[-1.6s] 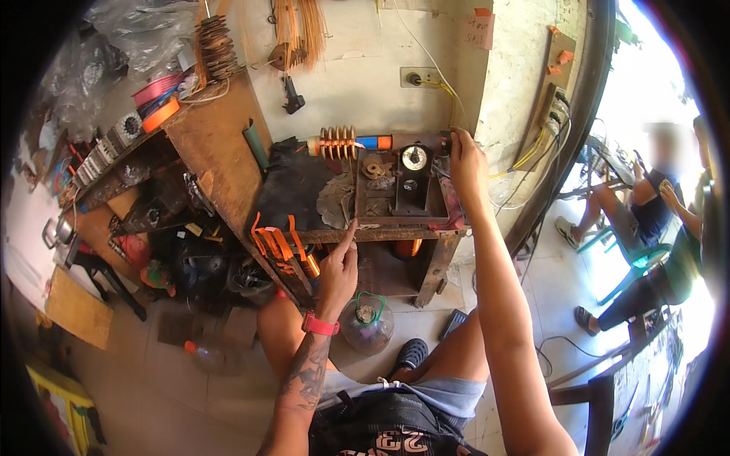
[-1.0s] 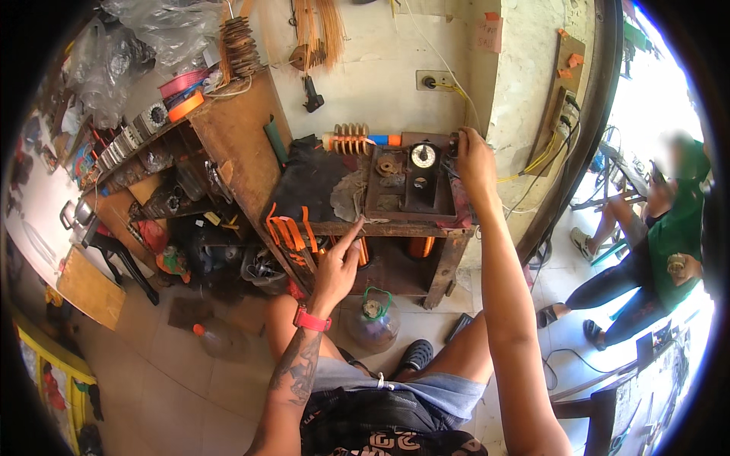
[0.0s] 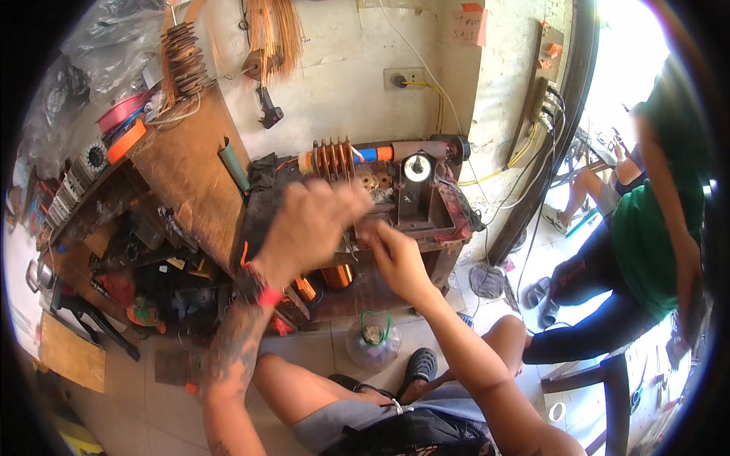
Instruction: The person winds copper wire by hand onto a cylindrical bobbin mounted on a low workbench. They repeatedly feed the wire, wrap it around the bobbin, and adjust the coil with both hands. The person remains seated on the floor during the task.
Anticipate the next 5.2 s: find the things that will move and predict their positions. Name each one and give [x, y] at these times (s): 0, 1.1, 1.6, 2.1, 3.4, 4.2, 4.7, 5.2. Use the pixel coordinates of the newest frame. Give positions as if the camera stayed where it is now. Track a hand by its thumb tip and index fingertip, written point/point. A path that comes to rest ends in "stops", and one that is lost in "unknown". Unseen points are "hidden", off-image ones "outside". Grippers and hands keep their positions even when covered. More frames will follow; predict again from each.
ribbed bobbin with copper windings: [332, 158] [332, 158] [332, 158] [333, 152] [334, 151] [332, 152] [348, 160] [332, 159]
thin copper wire: [360, 222] [344, 207] [349, 182] [348, 157] [353, 150] [357, 156] [349, 178] [353, 197]
left hand: [343, 223]/[364, 197] [356, 250]/[369, 242] [343, 198]/[351, 182] [343, 163]/[347, 158] [343, 157]/[348, 154] [341, 171]/[348, 163] [340, 131]/[337, 139] [347, 215]/[360, 212]
right hand: [364, 238]/[362, 229] [345, 205]/[356, 193] [457, 181]/[465, 177] [423, 139]/[425, 134] [376, 161]/[371, 150] [365, 112]/[365, 97] [346, 188]/[348, 180] [355, 126]/[347, 126]

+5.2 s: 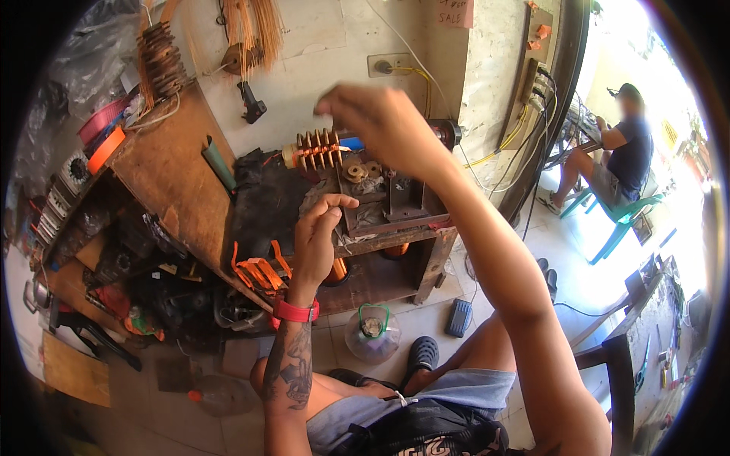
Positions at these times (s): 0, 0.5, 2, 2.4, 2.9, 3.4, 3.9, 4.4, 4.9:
thin dark metal tool: hidden hidden hidden hidden [459, 198] [378, 159] [356, 167] [351, 162] [351, 158]
left hand: [337, 208]/[351, 204] [354, 235]/[349, 228] [292, 129]/[288, 134] [300, 142]/[293, 145] [309, 153]/[299, 152] stops
right hand: [341, 114]/[332, 115] [337, 178]/[342, 176] [359, 248]/[366, 243] [454, 213]/[455, 214] [465, 210]/[465, 201] [359, 161]/[363, 146] [340, 167]/[344, 152] [335, 163]/[339, 152] [333, 165]/[339, 152]

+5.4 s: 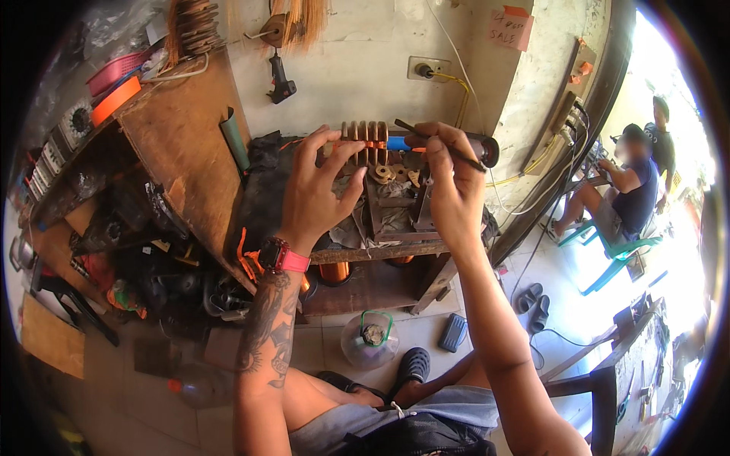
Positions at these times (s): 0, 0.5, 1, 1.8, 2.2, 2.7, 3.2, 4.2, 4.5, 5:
thin dark metal tool: [440, 145] [378, 164] [360, 183] [346, 156] [348, 140] [377, 116] [385, 133] hidden hidden [385, 143]
left hand: [357, 170]/[358, 146] [341, 164]/[318, 165] [331, 152]/[340, 171] [295, 177]/[296, 176] [336, 154]/[329, 137] [234, 109]/[242, 112] [346, 113]/[336, 112] [309, 153]/[314, 146] [303, 143]/[306, 136] [328, 160]/[331, 161]
right hand: [432, 141]/[420, 129] [392, 196]/[389, 176] [363, 205]/[361, 183] [355, 178]/[356, 160] [366, 148]/[354, 140] [367, 131]/[370, 118] [365, 157]/[365, 132] [358, 139]/[358, 133] [355, 138]/[360, 123] [364, 163]/[365, 127]

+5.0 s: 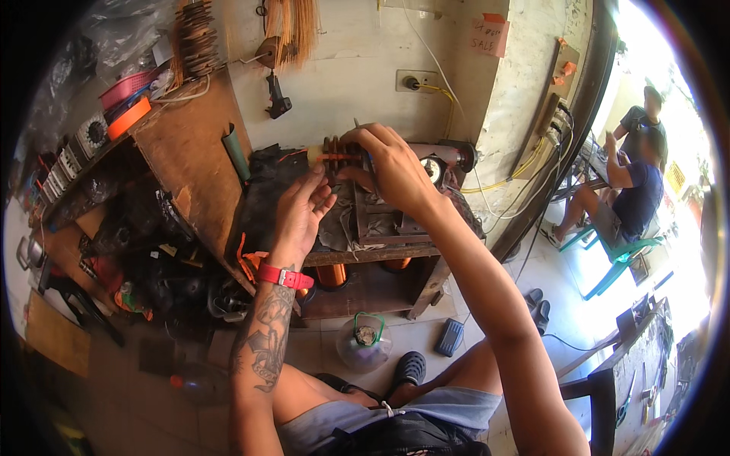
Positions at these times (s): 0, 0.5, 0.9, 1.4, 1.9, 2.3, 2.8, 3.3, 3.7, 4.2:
thin dark metal tool: [365, 154] [366, 155] [366, 162] [366, 185] [367, 181] [368, 177] [370, 172] [371, 162] [373, 164] [390, 159]
left hand: [316, 171]/[320, 171] [313, 172]/[317, 174] [311, 172]/[307, 163] [328, 175]/[327, 145] [333, 180]/[336, 155] [334, 178]/[332, 156] [334, 179]/[326, 157] [333, 179]/[328, 156] stops
right hand: [346, 172]/[346, 140] [345, 175]/[348, 140] [342, 176]/[348, 145] [346, 160]/[354, 155] [429, 138]/[418, 128] [674, 311]/[673, 270] [371, 176]/[370, 165] [360, 166]/[364, 159] [359, 164]/[361, 161] [367, 155]/[375, 156]

